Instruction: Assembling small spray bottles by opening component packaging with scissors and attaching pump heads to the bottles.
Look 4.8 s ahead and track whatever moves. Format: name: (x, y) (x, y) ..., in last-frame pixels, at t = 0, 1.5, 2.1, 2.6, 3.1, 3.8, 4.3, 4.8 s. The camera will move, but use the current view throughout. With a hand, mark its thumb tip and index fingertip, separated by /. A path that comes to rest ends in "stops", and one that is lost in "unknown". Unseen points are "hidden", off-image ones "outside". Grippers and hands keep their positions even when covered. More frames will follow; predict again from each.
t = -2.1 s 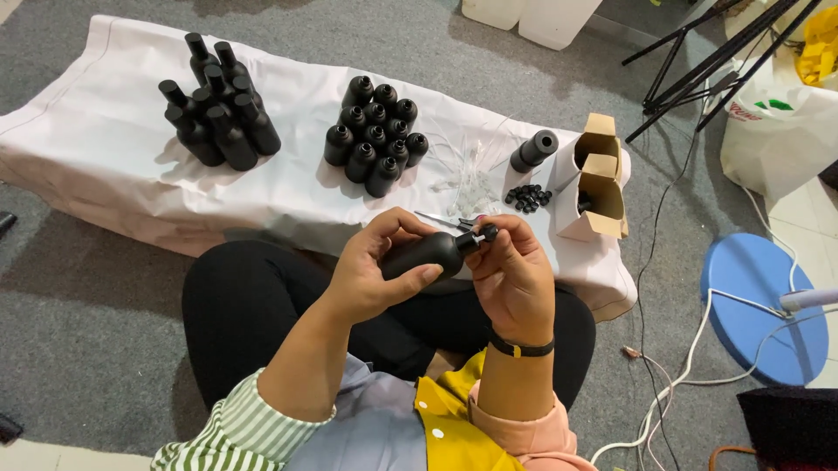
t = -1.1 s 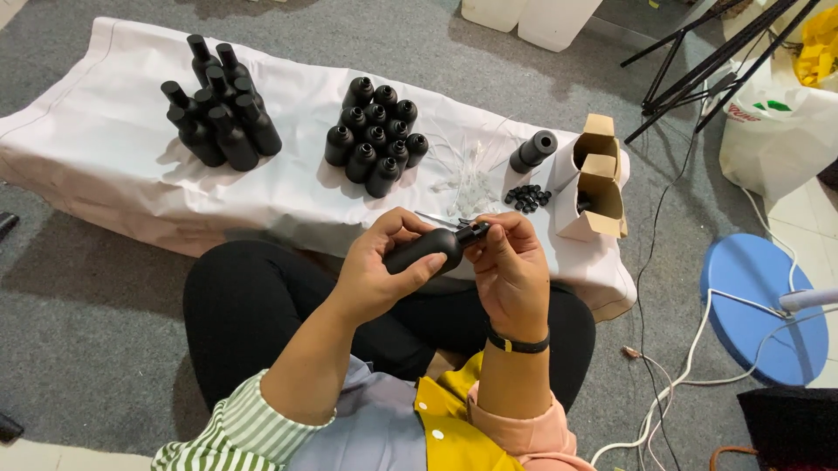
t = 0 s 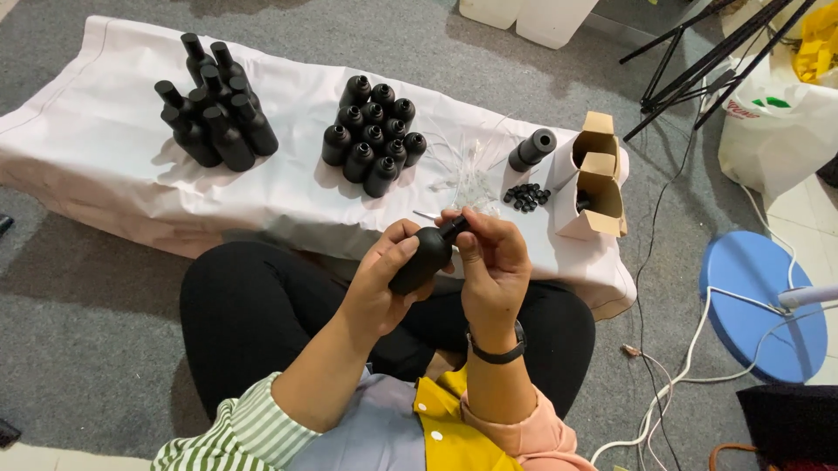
matte black bottle: (418, 262) (402, 269) (407, 265) (430, 232) (449, 234) (445, 234) stops
black spray pump head: (456, 226) (431, 233) (435, 228) (450, 192) (463, 190) (442, 185) (443, 182) (453, 183)
left hand: (410, 231)/(419, 236) (387, 237)/(405, 247) (394, 238)/(409, 248) (428, 236)/(419, 206) (442, 237)/(442, 203) (438, 229)/(430, 200) (431, 224)/(430, 188) (449, 235)/(442, 195)
right hand: (467, 232)/(467, 211) (413, 245)/(439, 234) (419, 241)/(439, 221) (447, 247)/(454, 199) (460, 240)/(457, 205) (451, 251)/(457, 205) (465, 244)/(465, 198) (453, 251)/(463, 212)

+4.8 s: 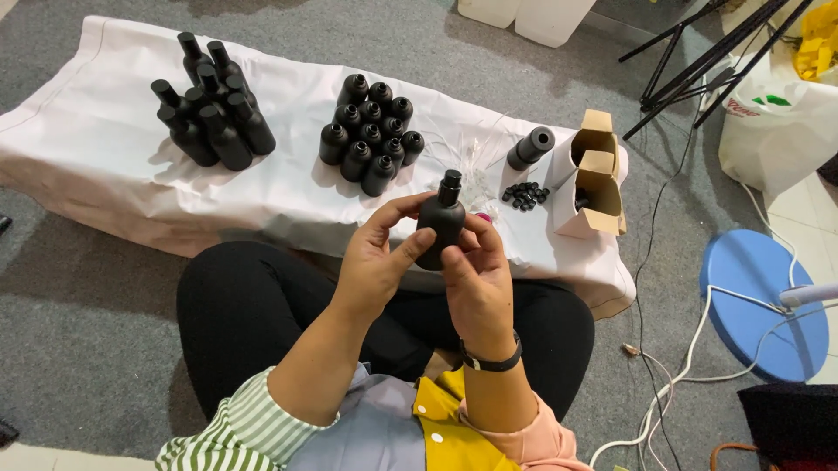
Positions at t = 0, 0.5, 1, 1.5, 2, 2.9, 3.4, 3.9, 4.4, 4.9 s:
black spray pump head: (450, 182) (449, 183) (447, 189) (433, 189) (434, 194) (439, 198) (433, 195) (436, 196) (441, 192) (438, 184)
left hand: (445, 234)/(439, 194) (427, 221)/(431, 192) (436, 229)/(434, 192) (424, 219)/(422, 191) (439, 229)/(431, 199) (421, 227)/(431, 202) (436, 239)/(429, 200) (429, 231)/(429, 197) (450, 241)/(436, 195) (426, 225)/(421, 196)
right hand: (451, 250)/(460, 212) (440, 251)/(459, 202) (425, 257)/(458, 202) (442, 252)/(456, 207) (417, 267)/(448, 213) (429, 264)/(440, 215) (420, 270)/(448, 213) (438, 264)/(440, 226) (429, 263)/(449, 227) (443, 250)/(461, 218)

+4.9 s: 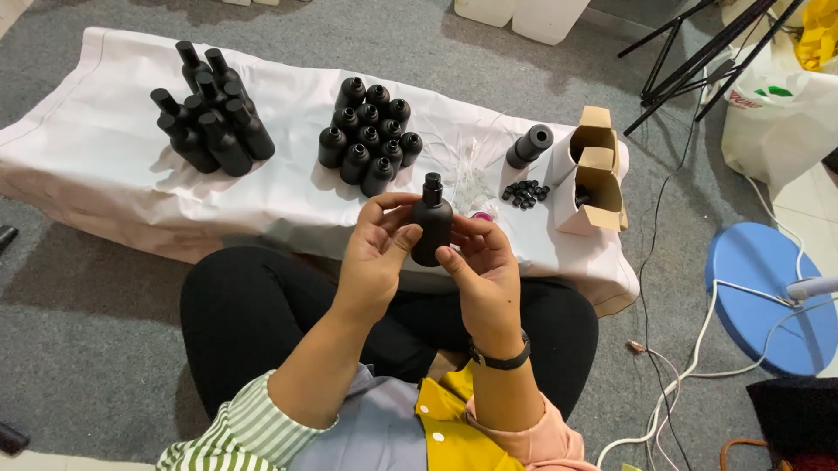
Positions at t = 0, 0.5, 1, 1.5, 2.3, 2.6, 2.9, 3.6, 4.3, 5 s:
matte black bottle: (431, 230) (417, 228) (394, 233) (389, 231) (390, 223) (390, 224) (389, 224) (394, 226) (433, 199) (417, 215)
black spray pump head: (432, 184) (427, 182) (420, 203) (413, 202) (408, 199) (408, 199) (409, 200) (418, 204) (479, 178) (469, 211)
black cylindrical bottle cap: hidden hidden hidden hidden hidden hidden hidden (639, 175) (512, 193) (495, 209)
left hand: (420, 226)/(414, 197) (405, 217)/(418, 198) (385, 207)/(396, 223) (376, 201)/(400, 224) (381, 215)/(382, 212) (381, 215)/(382, 213) (381, 216)/(382, 213) (394, 229)/(398, 212) (439, 212)/(428, 179) (433, 232)/(420, 186)
right hand: (438, 250)/(455, 218) (433, 254)/(437, 235) (610, 171)/(606, 166) (576, 201)/(586, 187) (603, 187)/(600, 170) (606, 190)/(596, 175) (611, 199)/(594, 199) (622, 172)/(616, 167) (529, 203)/(534, 178) (501, 220)/(513, 195)

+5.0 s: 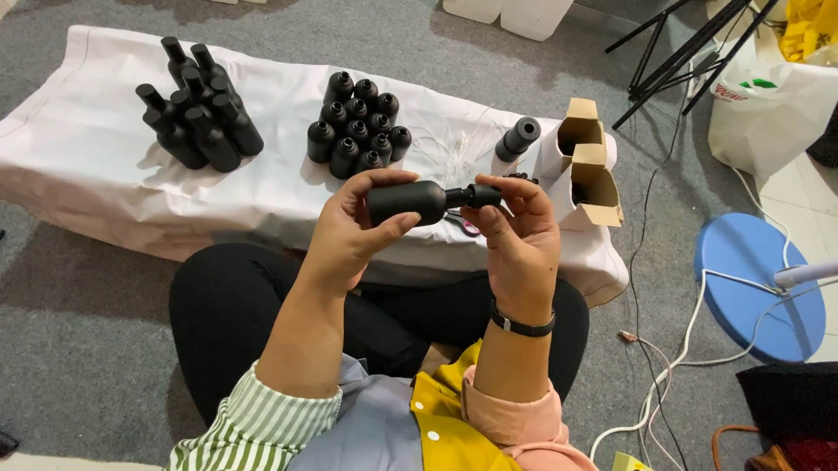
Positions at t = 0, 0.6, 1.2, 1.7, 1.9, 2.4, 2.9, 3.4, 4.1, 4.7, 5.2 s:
matte black bottle: (407, 203) (404, 205) (396, 198) (392, 179) (392, 188) (396, 196) (402, 200) (419, 190) (431, 202) (421, 197) (428, 208)
black spray pump head: (458, 198) (453, 203) (440, 210) hidden hidden hidden hidden hidden hidden hidden hidden
black cylindrical bottle cap: (484, 196) (478, 203) (458, 214) (437, 217) (434, 230) (433, 241) (436, 250) (439, 241) (442, 255) (427, 249) (435, 249)
left hand: (423, 219)/(410, 175) (409, 215)/(392, 181) (401, 204)/(383, 162) (366, 143)/(382, 131) (362, 138)/(383, 144) (392, 154)/(398, 150) (400, 158)/(405, 151) (400, 132)/(427, 148) (426, 147)/(450, 166) (405, 145)/(416, 154) (419, 138)/(430, 160)
right hand: (490, 207)/(501, 183) (478, 215)/(492, 195) (454, 227)/(471, 205) (429, 226)/(447, 205) (423, 234)/(443, 212) (422, 251)/(440, 229) (424, 258)/(441, 235) (442, 244)/(423, 240) (462, 242)/(435, 265) (452, 230)/(409, 246) (432, 249)/(415, 252)

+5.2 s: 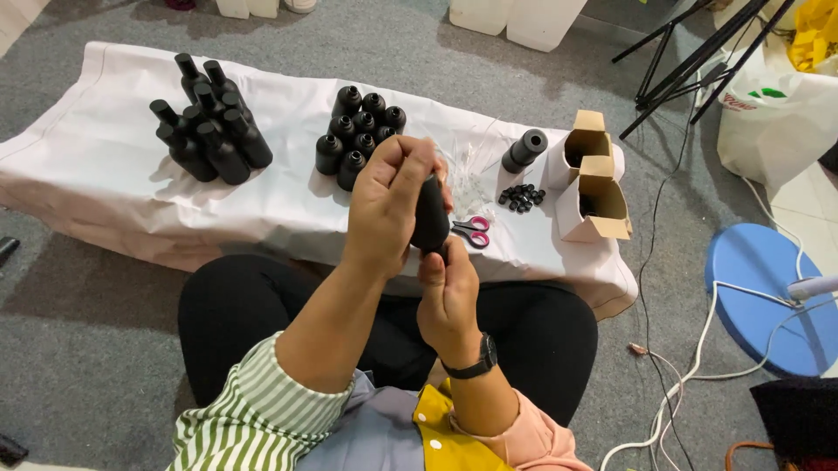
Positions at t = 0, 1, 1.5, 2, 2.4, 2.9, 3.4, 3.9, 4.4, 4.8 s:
matte black bottle: (429, 215) (432, 238) (444, 239) (448, 251) (439, 268) (433, 259) (410, 234) (407, 230) (404, 220) (401, 188)
black cylindrical bottle cap: (437, 255) (448, 281) (475, 217) (448, 205) (447, 213) (437, 210) (402, 191) (408, 185) (413, 180) (432, 163)
left hand: (421, 145)/(432, 167) (422, 177)/(429, 194) (461, 242)/(447, 240) (461, 204)/(485, 212) (461, 207)/(464, 234) (440, 207)/(454, 220) (421, 148)/(428, 164) (431, 142)/(402, 175) (398, 126)/(416, 130) (412, 199)/(415, 191)
right hand: (435, 255)/(418, 258) (465, 251)/(446, 289) (485, 235)/(453, 227) (433, 254)/(456, 234) (473, 251)/(440, 248) (465, 235)/(426, 247) (410, 233)/(405, 218) (409, 217)/(397, 214) (428, 203)/(398, 191) (417, 184)/(415, 175)

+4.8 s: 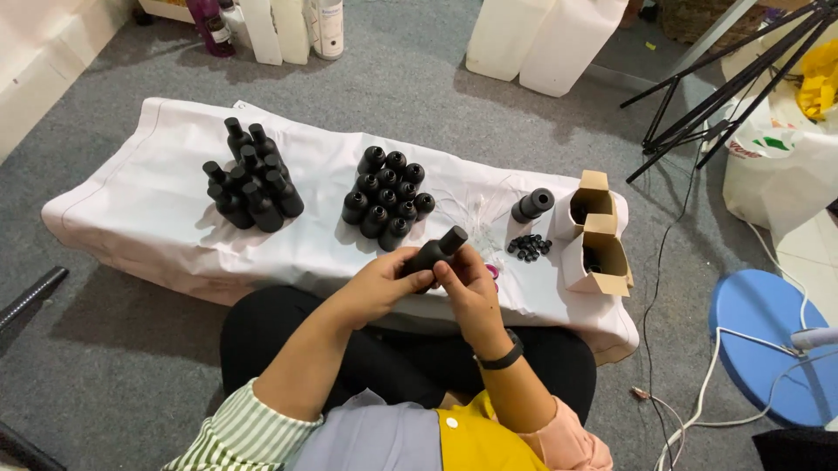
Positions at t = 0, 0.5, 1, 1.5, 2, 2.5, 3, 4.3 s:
matte black bottle: (424, 262) (427, 287) (429, 271) (440, 259) (445, 254) (440, 282) (453, 297) (442, 297)
black cylindrical bottle cap: (453, 239) (461, 266) (460, 257) (474, 245) (461, 225) (447, 239) (450, 251) (479, 274)
left hand: (434, 273)/(437, 261) (424, 264)/(431, 303) (440, 287)/(428, 282) (460, 278)/(442, 254) (442, 246)/(426, 238) (435, 231)/(457, 251) (441, 239)/(462, 264) (445, 266)/(462, 302)
right hand: (439, 260)/(437, 249) (458, 242)/(472, 274) (462, 227)/(474, 267) (488, 219)/(474, 249) (455, 254)/(442, 234) (457, 274)/(432, 267) (484, 272)/(434, 292) (472, 258)/(484, 278)

